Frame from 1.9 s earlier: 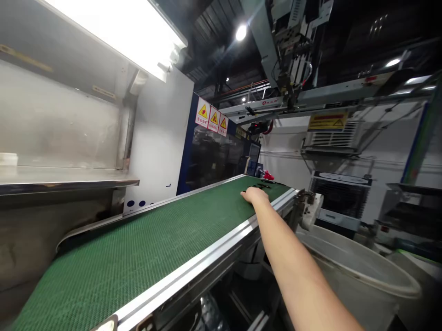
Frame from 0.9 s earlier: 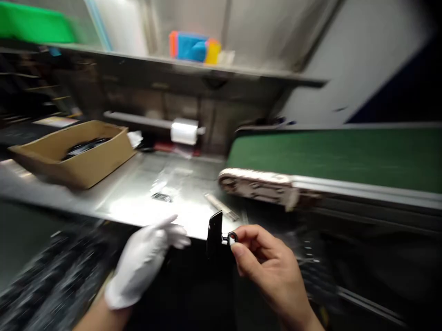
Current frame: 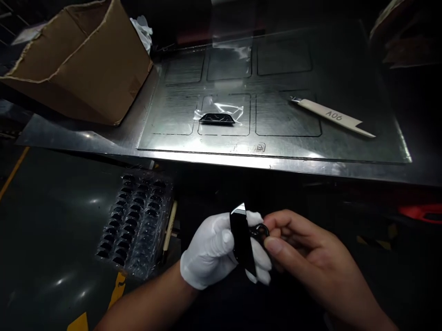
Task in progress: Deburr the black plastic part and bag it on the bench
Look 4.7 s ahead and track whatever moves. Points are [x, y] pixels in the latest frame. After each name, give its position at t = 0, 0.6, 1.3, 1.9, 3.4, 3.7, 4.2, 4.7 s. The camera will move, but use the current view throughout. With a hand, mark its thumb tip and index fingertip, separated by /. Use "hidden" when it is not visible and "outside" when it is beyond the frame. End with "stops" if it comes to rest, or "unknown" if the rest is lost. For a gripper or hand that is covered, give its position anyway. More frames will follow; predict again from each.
glossy black plastic part: [242, 241] [245, 237] [235, 230] [240, 224] hidden [235, 219] [230, 232] [230, 230]
beige utility knife marked A06: [331, 116] [331, 116] [331, 116] [331, 116] [312, 106] [287, 177] [253, 222] [251, 225]
small black plastic sprue: [260, 232] [261, 232] [249, 223] [255, 220] hidden hidden hidden hidden
left hand: [224, 229]/[260, 219] [234, 232]/[265, 222] [222, 227]/[250, 212] [252, 236]/[248, 219] unknown
right hand: [261, 236]/[258, 235] [264, 229]/[256, 236] [258, 236]/[248, 226] [248, 225]/[248, 228] [336, 101]/[327, 94] [307, 176]/[279, 161] [246, 293]/[254, 241] [238, 273]/[262, 241]

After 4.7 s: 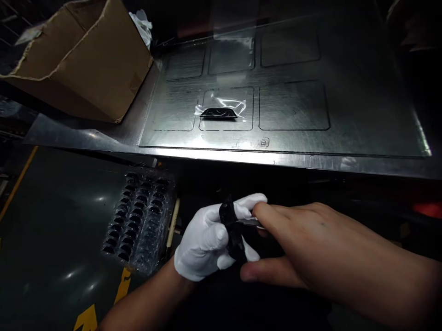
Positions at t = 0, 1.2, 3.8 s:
glossy black plastic part: [232, 227] [222, 214] [217, 205]
beige utility knife marked A06: [254, 222] [286, 200] hidden
left hand: [226, 227]/[256, 212] [216, 207]/[237, 195] [218, 203]/[221, 190]
right hand: [240, 271]/[266, 239] [305, 222]/[282, 204] unknown

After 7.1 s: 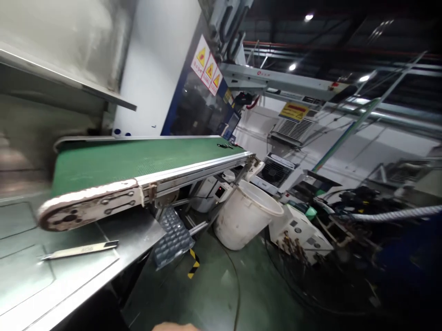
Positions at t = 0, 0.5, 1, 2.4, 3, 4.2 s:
beige utility knife marked A06: [79, 250] [79, 250] [79, 250] hidden [66, 252] hidden

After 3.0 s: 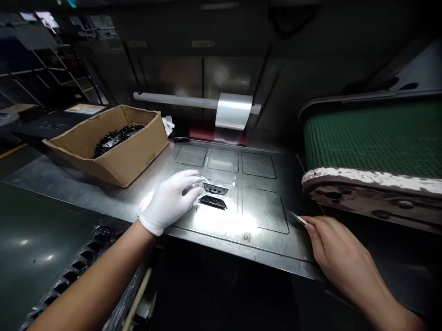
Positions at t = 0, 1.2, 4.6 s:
beige utility knife marked A06: [303, 221] hidden [287, 218]
left hand: [202, 187]/[207, 182] [203, 191]/[208, 186] [217, 174]/[219, 175]

